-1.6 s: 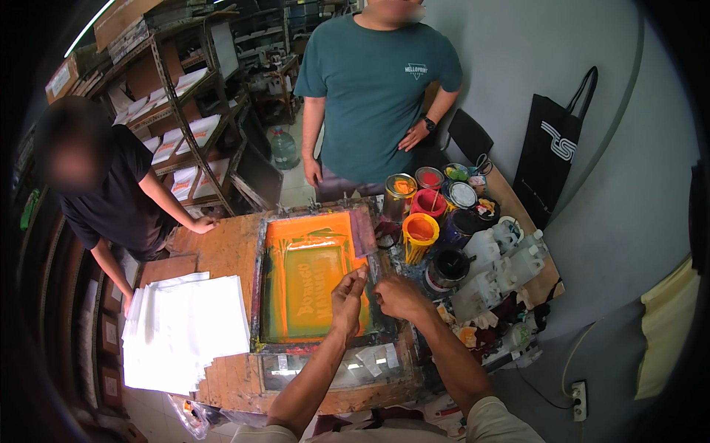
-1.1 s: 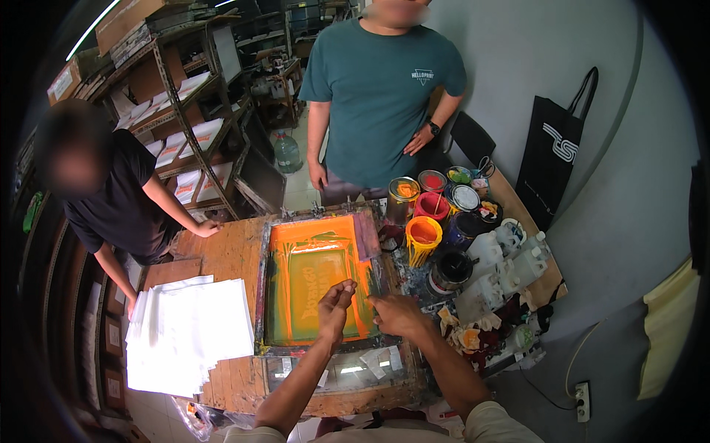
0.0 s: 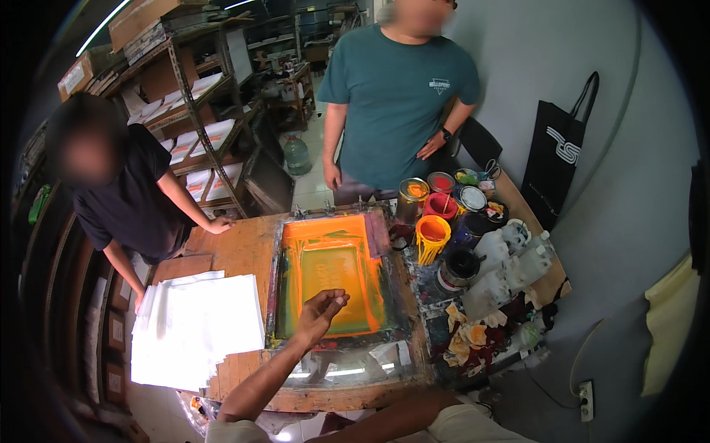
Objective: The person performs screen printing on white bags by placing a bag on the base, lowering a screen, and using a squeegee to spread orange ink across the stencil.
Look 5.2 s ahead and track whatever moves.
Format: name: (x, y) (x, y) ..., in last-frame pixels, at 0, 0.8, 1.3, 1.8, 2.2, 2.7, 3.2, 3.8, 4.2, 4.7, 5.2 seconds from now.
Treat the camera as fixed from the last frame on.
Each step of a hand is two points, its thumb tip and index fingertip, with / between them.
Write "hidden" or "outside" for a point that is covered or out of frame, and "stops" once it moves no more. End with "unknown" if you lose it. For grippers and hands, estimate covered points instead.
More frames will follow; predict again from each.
left hand: (343, 299)/(343, 293) outside unknown
right hand: outside (329, 437)/(318, 433) (331, 400)/(318, 387) (331, 426)/(319, 416) (290, 374)/(282, 368) (367, 420)/(374, 407) outside outside/(486, 440) outside unknown

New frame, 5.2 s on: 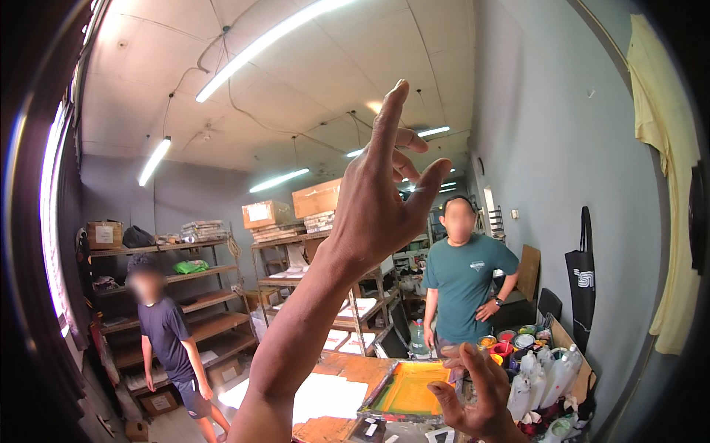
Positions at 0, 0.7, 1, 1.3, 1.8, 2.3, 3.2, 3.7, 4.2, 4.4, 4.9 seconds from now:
left hand: (440, 170)/(408, 92) (426, 387)/(424, 370) (414, 387)/(412, 377) (411, 390)/(402, 394) (421, 408)/(411, 412) (424, 419)/(420, 419) (402, 400)/(417, 405) (397, 404)/(416, 411) (400, 401)/(415, 408) (404, 406)/(417, 413) (413, 413)/(417, 413)
right hand: (433, 382)/(456, 347) (404, 370)/(383, 349) (387, 385)/(379, 370) (396, 381)/(393, 376) (403, 383)/(394, 382) (414, 395)/(415, 393) (409, 412)/(409, 402) (393, 436)/(396, 430) (397, 440)/(399, 437) (395, 438)/(397, 433) outside

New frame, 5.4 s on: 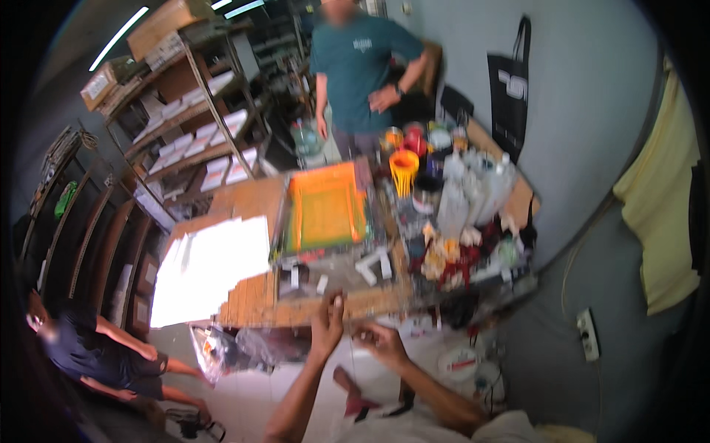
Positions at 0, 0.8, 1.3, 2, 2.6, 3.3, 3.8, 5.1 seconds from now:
left hand: (340, 300)/(340, 292) (357, 327)/(351, 331) (343, 333)/(344, 342) (362, 381)/(360, 383) (361, 374)/(364, 376) (319, 337)/(329, 340) (296, 288)/(302, 289) (326, 207)/(339, 212)
right hand: (354, 342)/(353, 330) (385, 312)/(386, 313) (415, 346)/(408, 333) (438, 331)/(438, 333) (369, 369)/(361, 364) (337, 361)/(334, 357) (314, 274)/(303, 256) (298, 219)/(293, 191)

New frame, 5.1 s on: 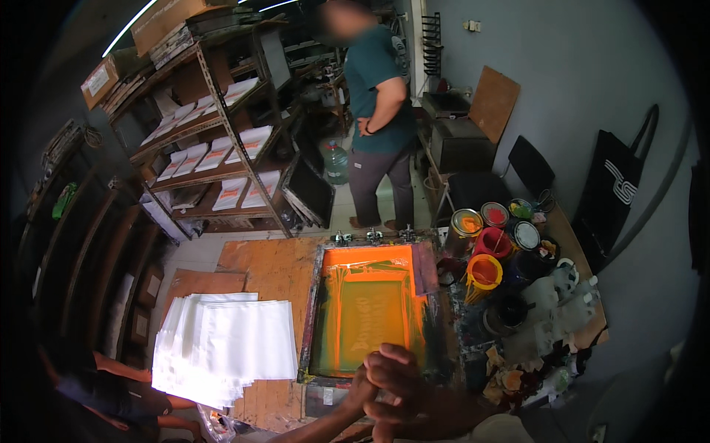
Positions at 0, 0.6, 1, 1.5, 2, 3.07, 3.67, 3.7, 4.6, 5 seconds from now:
small orange-stained rag: (469, 224) (469, 224) (469, 224) (469, 224) (471, 221) (394, 326) stops
translucent plastic solvent jug: (531, 339) (531, 339) (531, 339) hidden hidden (534, 339) (454, 376) (445, 378) (442, 382) (530, 353)
right hand: (362, 422)/(354, 381) (438, 364)/(425, 355) (419, 383)/(419, 375) (503, 245)/(504, 238) (474, 220)/(476, 217) (527, 347)/(564, 350) (459, 368)/(484, 340) (449, 370)/(473, 340) (442, 380)/(463, 349) (523, 361)/(560, 346)

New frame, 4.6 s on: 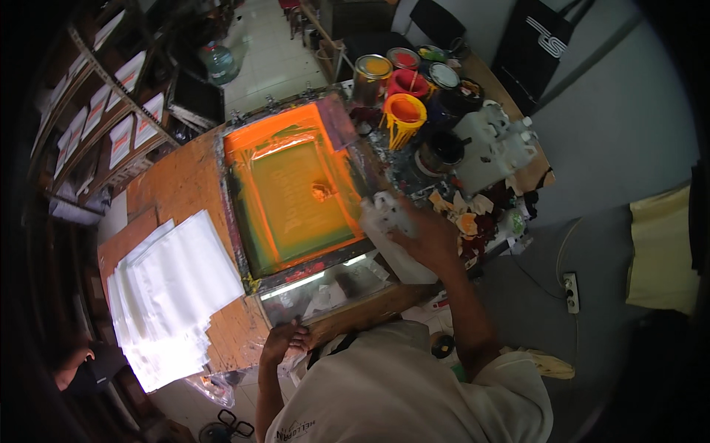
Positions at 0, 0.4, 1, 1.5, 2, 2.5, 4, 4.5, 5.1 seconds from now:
small orange-stained rag: (322, 192) (322, 192) (322, 192) (322, 192) (322, 192) (320, 191) (293, 253) (298, 224) (314, 228)
translucent plastic solvent jug: (397, 237) (482, 189) (370, 235) (387, 242) (478, 180) (469, 177) stops
right hand: (396, 236)/(407, 195) (476, 200)/(511, 182) (357, 222)/(360, 190) (380, 234)/(380, 197) (477, 192)/(501, 185) (339, 193)/(331, 186) (305, 253)/(296, 256) (311, 226)/(299, 228) (330, 231)/(318, 233)

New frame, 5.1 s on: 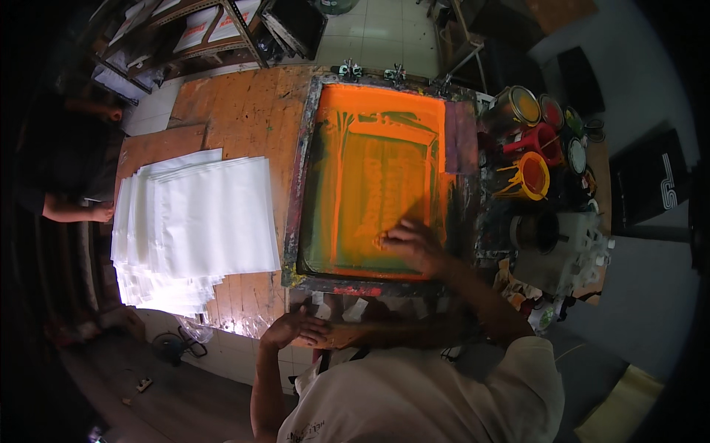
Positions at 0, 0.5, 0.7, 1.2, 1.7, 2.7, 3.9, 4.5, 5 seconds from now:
small orange-stained rag: (383, 239) (400, 223) (402, 222) (361, 219) (357, 181) (402, 252) (391, 177) (359, 254) (408, 229)
right hand: (395, 247)/(384, 244) (409, 228)/(399, 225) (411, 230)/(404, 223) (372, 223)/(360, 220) (368, 186)/(355, 181) (412, 255)/(402, 247) (397, 186)/(386, 176) (377, 249)/(361, 245) (409, 239)/(396, 232)

